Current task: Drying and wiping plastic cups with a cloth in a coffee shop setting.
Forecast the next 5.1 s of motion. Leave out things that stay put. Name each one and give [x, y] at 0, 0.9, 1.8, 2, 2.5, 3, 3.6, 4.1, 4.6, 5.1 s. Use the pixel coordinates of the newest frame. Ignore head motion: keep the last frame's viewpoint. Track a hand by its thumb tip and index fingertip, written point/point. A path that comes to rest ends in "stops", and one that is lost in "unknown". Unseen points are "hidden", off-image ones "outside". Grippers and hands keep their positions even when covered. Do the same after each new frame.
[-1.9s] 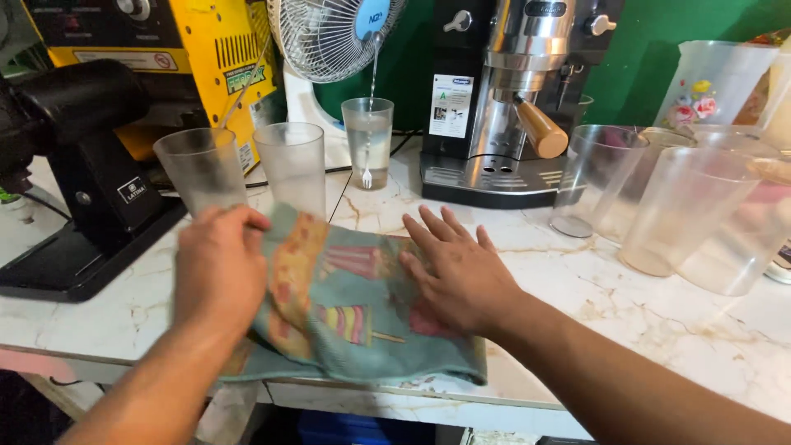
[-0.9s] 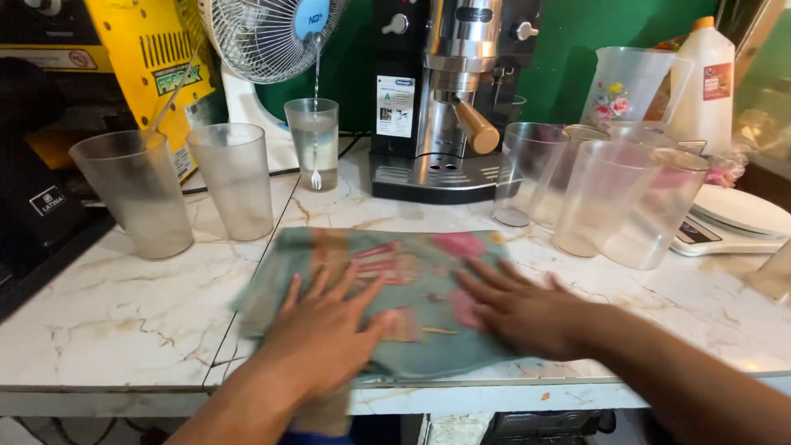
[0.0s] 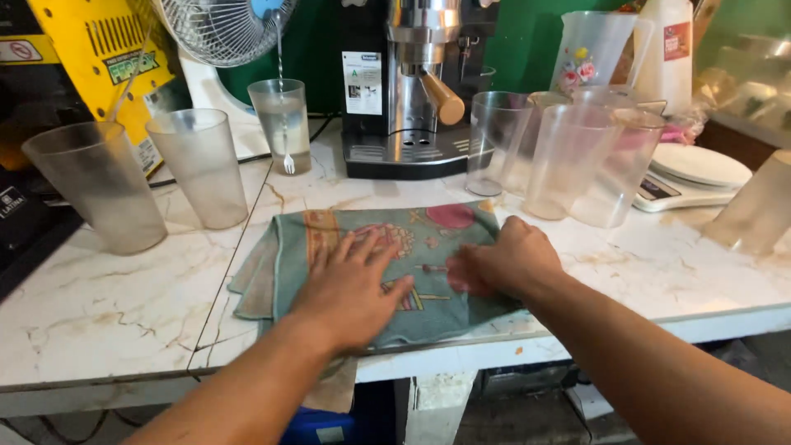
teal patterned cloth: [383, 274] [330, 283] [337, 286] [338, 293] [334, 297] [335, 298] [468, 163] [347, 238] [343, 260] [362, 247]
frosted plastic cup: [203, 169] [203, 169] [203, 169] [203, 169] [203, 169] [187, 164] [329, 165] [296, 165] [272, 185] [310, 185]
left hand: [409, 280]/[394, 240] [322, 180]/[327, 207] [340, 259]/[326, 223] [343, 268]/[329, 231] [297, 257]/[290, 240] [245, 188]/[169, 197] [336, 161]/[352, 174] [350, 173]/[384, 171] [339, 202]/[370, 215] [333, 207]/[340, 217]
right hand: [460, 248]/[502, 249] [317, 175]/[322, 169] [343, 261]/[335, 233] [344, 263]/[334, 230] [351, 296]/[368, 251] [365, 400]/[319, 282] [475, 134]/[435, 151] [377, 168]/[345, 194] [351, 197]/[330, 218] [392, 193]/[350, 209]

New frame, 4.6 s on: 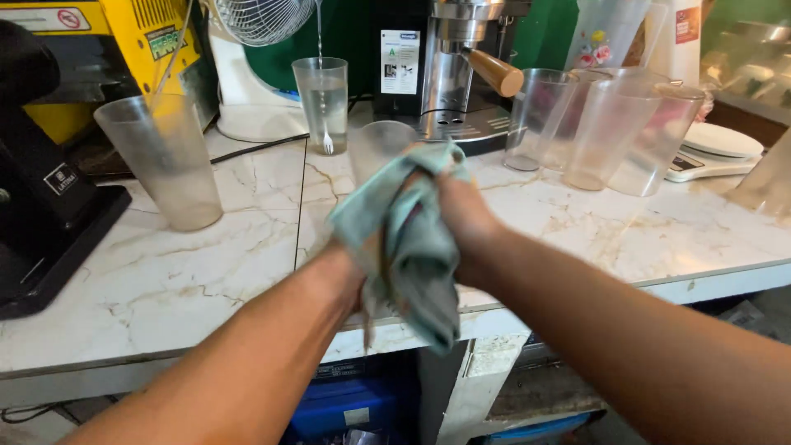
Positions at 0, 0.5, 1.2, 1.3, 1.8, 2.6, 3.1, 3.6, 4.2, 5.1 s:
teal patterned cloth: [402, 235] [416, 223] [423, 223] [445, 232] [504, 166] [520, 193] [485, 205] [509, 202] [462, 211] [464, 193]
frosted plastic cup: [381, 151] [390, 158] [407, 158] [435, 167] [484, 168] [512, 207] [476, 189] [476, 216] [449, 228] [445, 196]
left hand: [416, 174]/[437, 188] [393, 184]/[392, 195] [402, 187]/[414, 200] [430, 188]/[448, 203] [466, 160]/[447, 168] [482, 200]/[469, 194] [456, 178]/[473, 201] [461, 182]/[455, 180] [430, 183]/[415, 192] [432, 187]/[417, 188]
right hand: [411, 174]/[386, 195] [447, 169]/[403, 187] [437, 172]/[424, 200] [447, 169]/[418, 201] [485, 163]/[456, 189] [501, 167]/[467, 187] [490, 161]/[442, 183] [471, 169]/[433, 189] [457, 170]/[439, 196] [468, 170]/[449, 179]

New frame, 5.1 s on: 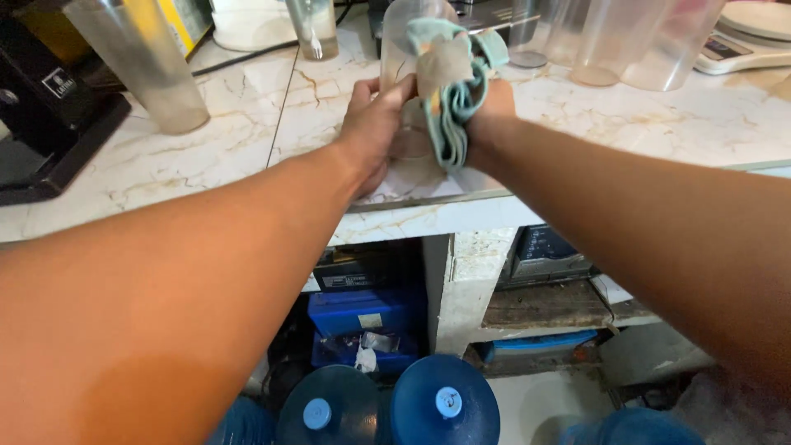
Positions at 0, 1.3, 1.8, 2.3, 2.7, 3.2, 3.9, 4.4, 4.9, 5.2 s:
teal patterned cloth: [452, 84] [417, 120] [465, 86] [453, 115] [457, 119] [445, 123] [476, 90] [478, 117] [451, 120] [465, 115]
frosted plastic cup: [405, 68] [399, 43] [415, 72] [423, 49] [427, 36] [408, 44] [427, 64] [437, 56] [426, 40] [449, 31]
left hand: [411, 73]/[401, 80] [387, 60]/[437, 87] [416, 71]/[452, 97] [402, 61]/[448, 80] [403, 61]/[430, 80] [413, 73]/[408, 83] [429, 68]/[433, 85] [443, 58]/[433, 78] [432, 67]/[461, 86] [432, 58]/[472, 88]
right hand: [452, 54]/[439, 71] [409, 68]/[434, 84] [474, 41]/[452, 82] [469, 38]/[453, 91] [458, 52]/[468, 65] [438, 69]/[456, 87] [452, 59]/[451, 74] [493, 58]/[486, 85] [453, 56]/[467, 72] [471, 53]/[481, 79]

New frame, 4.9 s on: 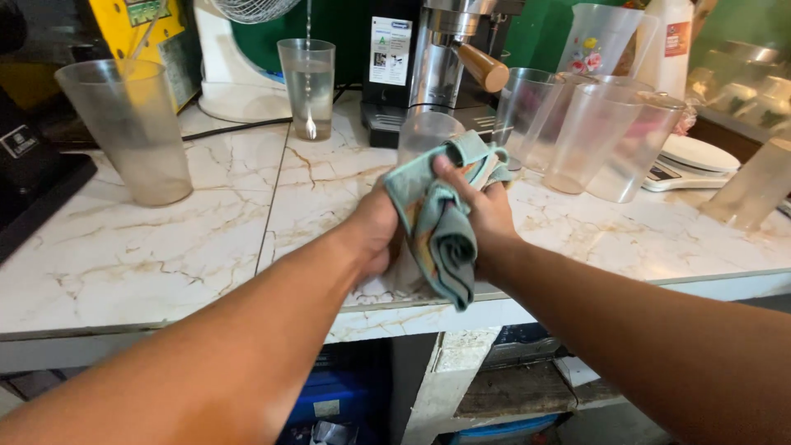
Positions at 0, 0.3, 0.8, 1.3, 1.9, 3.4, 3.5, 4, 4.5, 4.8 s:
teal patterned cloth: [440, 213] [451, 208] [466, 207] [474, 200] [464, 214] [481, 182] [448, 184] [439, 196] [453, 166] [465, 160]
frosted plastic cup: [423, 142] [443, 136] [432, 160] [433, 172] [429, 161] [429, 183] [417, 169] [419, 129] [375, 139] [371, 139]
left hand: [428, 166]/[452, 184] [427, 158]/[459, 185] [446, 173]/[447, 185] [426, 157]/[461, 178] [449, 166]/[421, 190] [423, 150]/[455, 170] [406, 141]/[456, 158] [415, 156]/[443, 178] [407, 132]/[445, 132] [423, 125]/[461, 128]
right hand: [448, 160]/[453, 169] [462, 157]/[465, 175] [481, 163]/[477, 180] [498, 159]/[475, 164] [462, 165]/[460, 169] [494, 129]/[439, 154] [489, 124]/[441, 149] [440, 146]/[423, 170] [472, 128]/[445, 142] [514, 129]/[468, 134]

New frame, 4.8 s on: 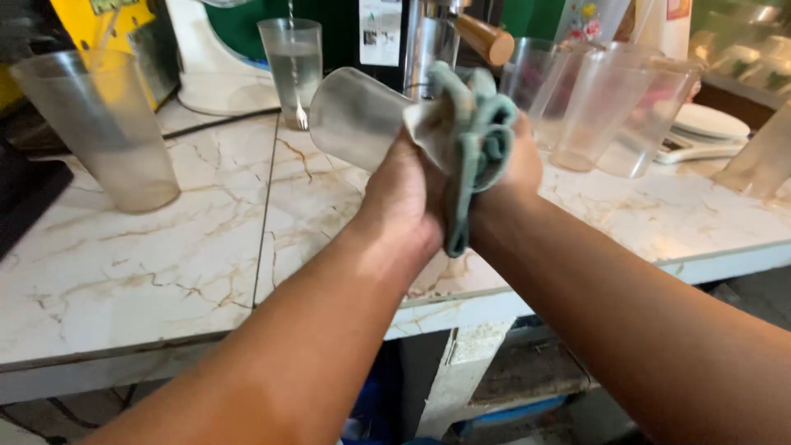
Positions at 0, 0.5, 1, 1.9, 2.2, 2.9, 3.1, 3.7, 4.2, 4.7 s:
teal patterned cloth: [467, 138] [503, 128] [506, 126] [600, 192] [701, 251] outside outside outside outside outside
frosted plastic cup: [365, 121] [377, 100] [378, 102] [434, 166] [519, 258] outside [698, 310] [605, 293] [594, 241] [660, 248]
left hand: [420, 103]/[462, 103] [448, 99]/[481, 102] [453, 87]/[487, 101] [527, 149]/[543, 174] [662, 253]/[599, 221] outside outside/[749, 294] [752, 298]/[666, 287] [734, 207]/[667, 262] outside/[717, 246]
right hand: [519, 101]/[469, 110] [582, 76]/[527, 68] [598, 58]/[554, 52] [700, 130]/[647, 130] [787, 211]/[714, 209] outside outside outside outside outside

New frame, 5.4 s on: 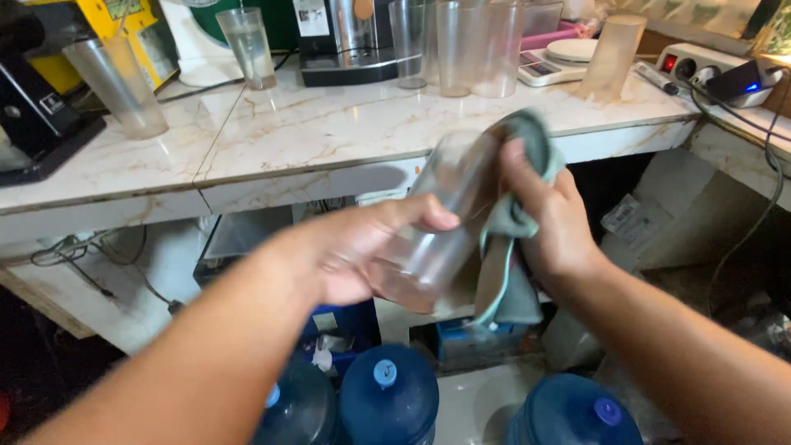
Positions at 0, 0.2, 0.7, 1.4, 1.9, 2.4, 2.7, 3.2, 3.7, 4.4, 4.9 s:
teal patterned cloth: [513, 216] [503, 243] [467, 205] [457, 182] [457, 187] [432, 209] [420, 237] [434, 237] [471, 208] [460, 187] [409, 228]
frosted plastic cup: [435, 220] [420, 225] [407, 182] [393, 153] [389, 169] [384, 148] [373, 162] [377, 173] [394, 169] [358, 147] [376, 145]
left hand: [438, 217]/[458, 233] [430, 266]/[420, 224] [372, 111]/[396, 148] [383, 96]/[405, 127] [373, 102]/[380, 150] [373, 119]/[384, 143] [362, 125]/[362, 147] [380, 115]/[400, 145] [394, 107]/[408, 136] [369, 86]/[391, 123] [373, 95]/[377, 128]
right hand: [532, 138]/[507, 169] [467, 173]/[456, 202] [460, 151]/[446, 178] [433, 136]/[429, 164] [443, 149]/[420, 176] [448, 139]/[415, 165] [425, 143]/[395, 164] [396, 176]/[384, 185] [401, 187]/[394, 195] [366, 160]/[361, 176] [408, 131]/[389, 169]

